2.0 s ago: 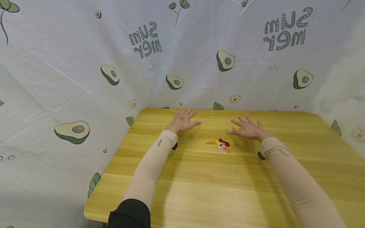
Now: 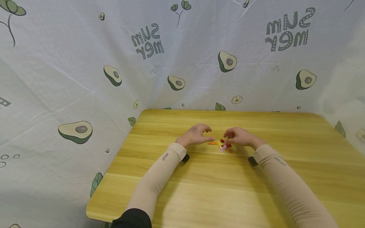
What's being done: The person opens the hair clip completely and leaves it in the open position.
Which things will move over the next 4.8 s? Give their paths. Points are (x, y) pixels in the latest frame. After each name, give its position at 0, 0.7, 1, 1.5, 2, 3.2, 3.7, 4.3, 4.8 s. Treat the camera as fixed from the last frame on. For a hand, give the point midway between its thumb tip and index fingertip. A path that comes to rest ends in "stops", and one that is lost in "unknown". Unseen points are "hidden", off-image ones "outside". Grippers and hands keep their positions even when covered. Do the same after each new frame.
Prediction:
left hand: (220, 135) (224, 144) (225, 147) (226, 150) (226, 152) (224, 152) (224, 151) (224, 150) (225, 147)
right hand: (232, 141) (231, 144) (232, 145) (232, 146) (233, 147) (235, 150) (235, 150) (233, 149) (233, 146)

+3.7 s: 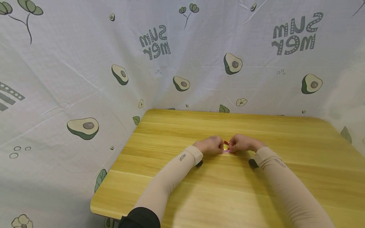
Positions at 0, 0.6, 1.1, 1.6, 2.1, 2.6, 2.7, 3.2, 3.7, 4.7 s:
pink hair clip: (226, 151) (225, 150) (225, 148) (224, 145) (223, 143) (222, 142) (222, 142) (220, 142) stops
left hand: (228, 153) (228, 152) (228, 149) (228, 146) (227, 145) (226, 144) stops
right hand: (239, 152) (237, 151) (237, 148) (235, 146) (234, 144) (233, 143) (233, 143) (230, 143) (227, 143) (227, 145)

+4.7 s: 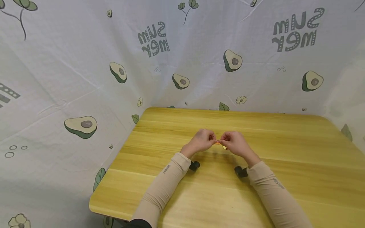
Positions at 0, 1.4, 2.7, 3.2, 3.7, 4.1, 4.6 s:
pink hair clip: (218, 141) (216, 149) (215, 156) (215, 158) stops
left hand: (223, 143) (220, 151) (220, 158) (220, 160) stops
right hand: (227, 143) (226, 151) (227, 157) unknown

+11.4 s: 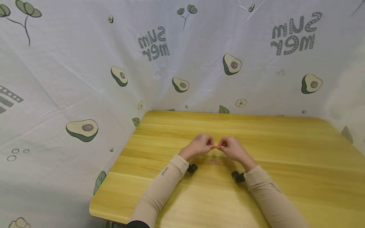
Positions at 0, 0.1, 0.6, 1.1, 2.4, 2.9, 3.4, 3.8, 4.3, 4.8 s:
orange hair clip: (216, 147) (216, 147) (217, 149) (217, 150) (216, 160) (216, 164) (215, 167) stops
left hand: (221, 149) (221, 149) (222, 150) (222, 152) (219, 163) (219, 167) (219, 170) stops
right hand: (225, 149) (225, 149) (227, 150) (227, 153) (227, 162) (228, 165) (228, 169) stops

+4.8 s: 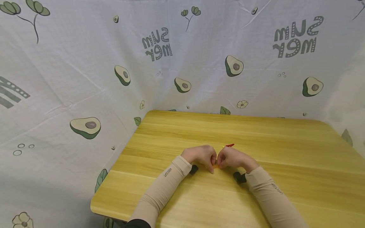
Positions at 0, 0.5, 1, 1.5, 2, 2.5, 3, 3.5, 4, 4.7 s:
left hand: (219, 170) (219, 170) (218, 170) (219, 165) (223, 155) (227, 149) (234, 149) (235, 153) stops
right hand: (228, 168) (227, 168) (227, 169) (229, 164) (233, 155) (240, 150) (243, 148) (241, 149) (242, 151) (243, 152)

